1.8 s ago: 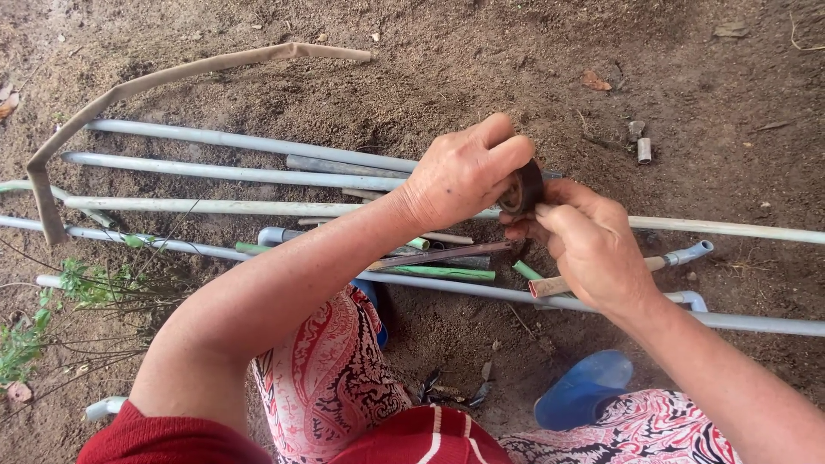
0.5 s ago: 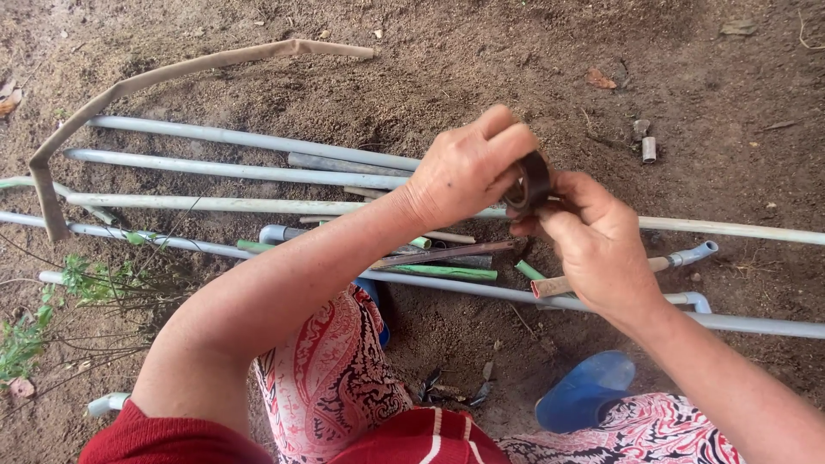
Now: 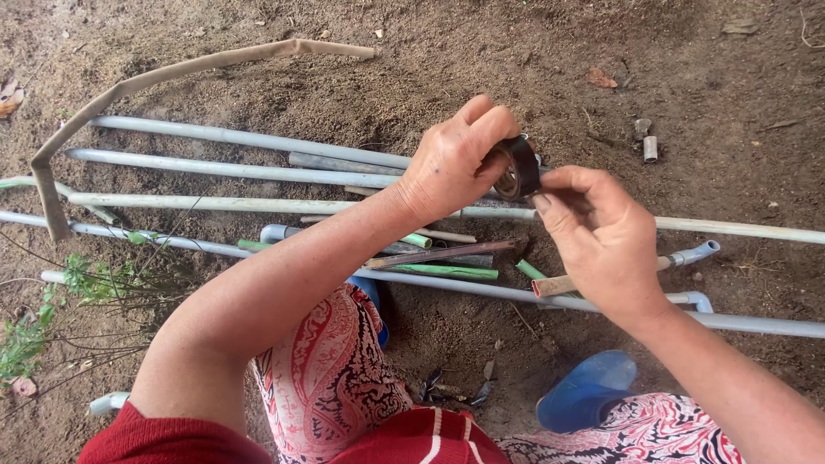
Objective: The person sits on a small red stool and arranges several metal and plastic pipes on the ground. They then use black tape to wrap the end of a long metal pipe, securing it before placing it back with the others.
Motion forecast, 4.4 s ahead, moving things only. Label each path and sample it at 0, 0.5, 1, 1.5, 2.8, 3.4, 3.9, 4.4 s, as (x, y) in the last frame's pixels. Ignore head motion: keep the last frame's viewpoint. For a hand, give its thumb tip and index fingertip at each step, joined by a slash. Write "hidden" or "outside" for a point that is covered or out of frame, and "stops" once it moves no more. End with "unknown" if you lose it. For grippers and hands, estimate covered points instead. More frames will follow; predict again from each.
roll of black tape: (517, 169) (524, 185) (523, 181) (532, 194) (526, 182) stops
left hand: (503, 149)/(506, 137) (524, 156)/(522, 159) (521, 153)/(517, 153) (536, 163)/(530, 167) (510, 160)/(522, 147) stops
right hand: (544, 199)/(545, 181) (530, 212)/(521, 192) (537, 211)/(524, 190) (533, 218)/(524, 196) (529, 215)/(548, 204) (522, 213)/(540, 217) (515, 211)/(529, 214) (513, 217)/(533, 210)

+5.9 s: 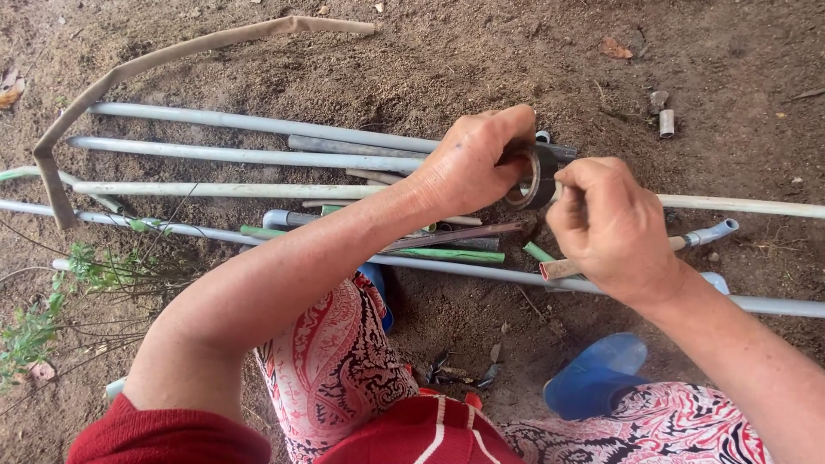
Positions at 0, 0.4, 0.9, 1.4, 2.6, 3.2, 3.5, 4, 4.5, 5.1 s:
roll of black tape: (532, 177) (522, 184) (529, 199) (498, 194) (528, 202) (518, 217) (501, 228) (476, 238) (476, 224) (475, 226)
left hand: (515, 162)/(520, 153) (513, 165)/(515, 155) (518, 183)/(526, 175) (488, 182)/(483, 178) (523, 183)/(540, 175) (513, 213)/(538, 197) (504, 222)/(518, 219) (486, 247)/(480, 243) (473, 222)/(473, 226) (471, 222)/(472, 228)
right hand: (570, 190)/(569, 170) (548, 193)/(549, 175) (559, 203)/(560, 192) (586, 171)/(582, 167) (556, 200)/(561, 196) (554, 200)/(558, 194) (537, 190)/(542, 185) (492, 174)/(491, 170) (476, 167)/(478, 166) (471, 176)/(472, 174)

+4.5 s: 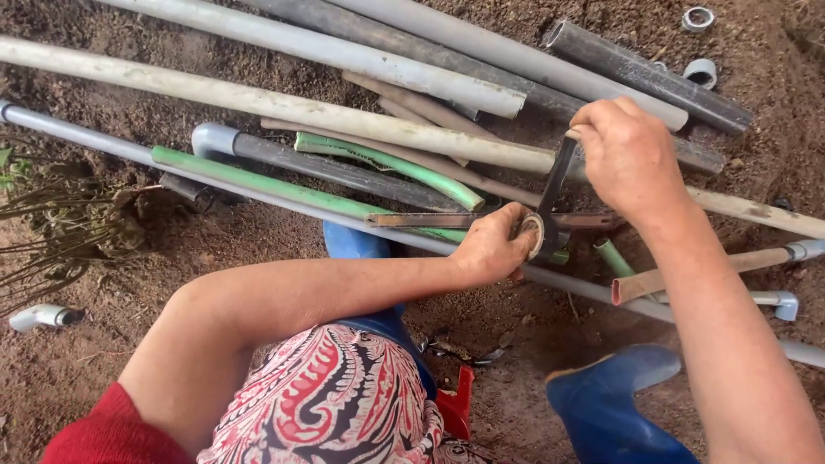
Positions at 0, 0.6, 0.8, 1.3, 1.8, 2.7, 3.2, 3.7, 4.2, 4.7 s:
roll of black tape: (539, 237) (534, 234) (532, 234) (535, 228) (532, 220) (532, 236) (536, 232) (539, 228) (562, 172) (567, 133)
long dirty off-white pipe: (550, 162) (550, 162) (550, 162) (550, 162) (547, 179) (552, 195) (554, 188) (567, 198) (564, 223) (559, 230)
left hand: (534, 232)/(531, 236) (529, 229)/(527, 235) (528, 229)/(526, 234) (530, 226)/(535, 191) (553, 222)/(553, 212) (532, 229)/(528, 229) (534, 225)/(544, 213) (530, 211)/(544, 203) (559, 167)/(581, 137) (597, 121)/(600, 90)
right hand: (568, 133)/(574, 131) (551, 141)/(554, 136) (546, 149)/(546, 142) (544, 148)/(540, 141) (548, 155)/(543, 153) (552, 172)/(537, 173) (568, 216)/(550, 178) (581, 224)/(557, 192) (579, 248)/(555, 214) (568, 254)/(560, 219)

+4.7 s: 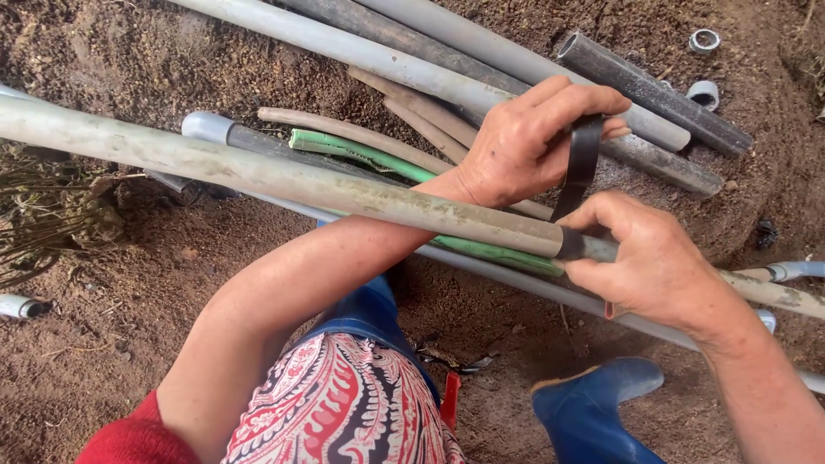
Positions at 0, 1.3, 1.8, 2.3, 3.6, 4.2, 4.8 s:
roll of black tape: (584, 144) (579, 152) (574, 182) (600, 170) (573, 291) (585, 235) (593, 246)
long dirty off-white pipe: (562, 242) (557, 240) (538, 238) (553, 221) (569, 180) (614, 190) (616, 189)
left hand: (616, 134)/(622, 102) (608, 141)/(611, 100) (574, 170)/(567, 170) (545, 187)/(570, 170) (562, 193)/(572, 160) (614, 219)/(609, 168) (624, 221)/(615, 170)
right hand: (571, 267)/(565, 232) (548, 205)/(581, 168) (542, 214)/(551, 183) (578, 208)/(591, 186) (539, 322)/(557, 312) (567, 210)/(561, 225) (569, 243)/(569, 225)

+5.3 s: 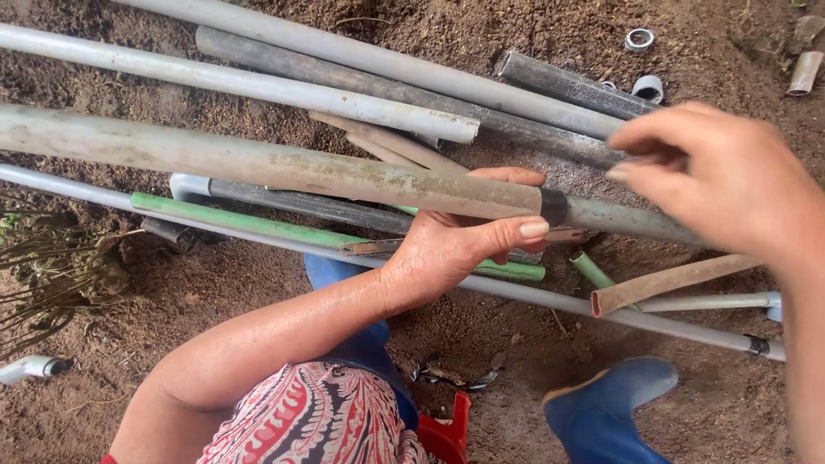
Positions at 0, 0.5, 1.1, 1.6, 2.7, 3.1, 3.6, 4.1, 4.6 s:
roll of black tape: hidden hidden (549, 177) (563, 137) (532, 299) (503, 255) (510, 245) (504, 237) hidden
long dirty off-white pipe: (541, 204) (538, 207) (539, 217) (527, 215) (525, 195) (533, 196) (529, 195) (523, 199) (528, 204)
left hand: (539, 225)/(541, 180) (536, 233)/(545, 200) (533, 247)/(536, 195) (524, 231)/(525, 193) (522, 199)/(518, 171) (527, 205)/(522, 172) (524, 200)/(524, 172) (518, 204)/(518, 175) (522, 221)/(525, 182)
right hand: (621, 174)/(609, 147) (532, 221)/(469, 192) (559, 179)/(510, 188) (583, 121)/(546, 117) (523, 318)/(530, 298) (504, 266)/(500, 251) (497, 246)/(488, 226) (626, 263)/(607, 234) (534, 217)/(477, 167)

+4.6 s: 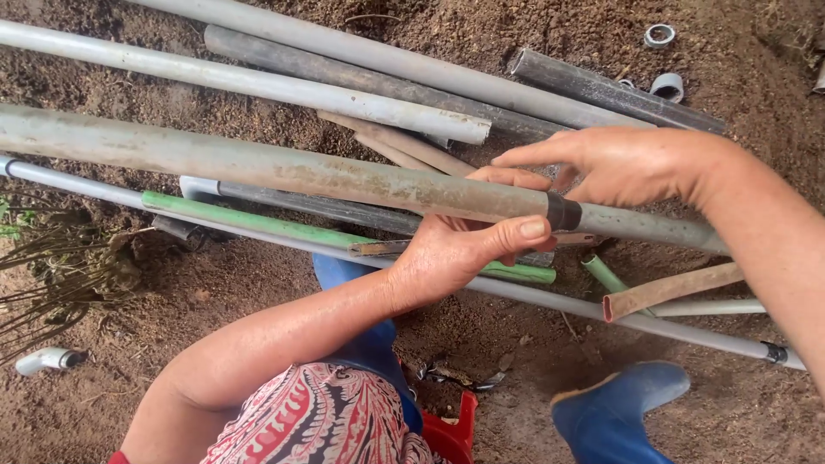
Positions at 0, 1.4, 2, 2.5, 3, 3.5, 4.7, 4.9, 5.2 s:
roll of black tape: hidden (604, 179) (533, 267) (492, 255) (504, 238) (507, 251) (503, 242) (503, 241) (505, 249)
long dirty off-white pipe: (548, 210) (532, 210) (527, 186) (512, 187) (508, 188) (512, 188) (506, 181) stops
left hand: (542, 228)/(545, 187) (523, 215)/(524, 192) (521, 184)/(518, 162) (510, 181)/(503, 167) (501, 178)/(482, 193) (506, 176)/(489, 192) (506, 214)/(502, 213) (501, 216)/(500, 214) (504, 217)/(495, 209)
right hand: (552, 221)/(493, 169) (652, 168)/(599, 153) (517, 282)/(539, 288) (492, 289)/(499, 271) (511, 245)/(522, 236) (512, 255)/(509, 221) (522, 228)/(517, 215) (513, 221)/(516, 207) (516, 221)/(520, 212)

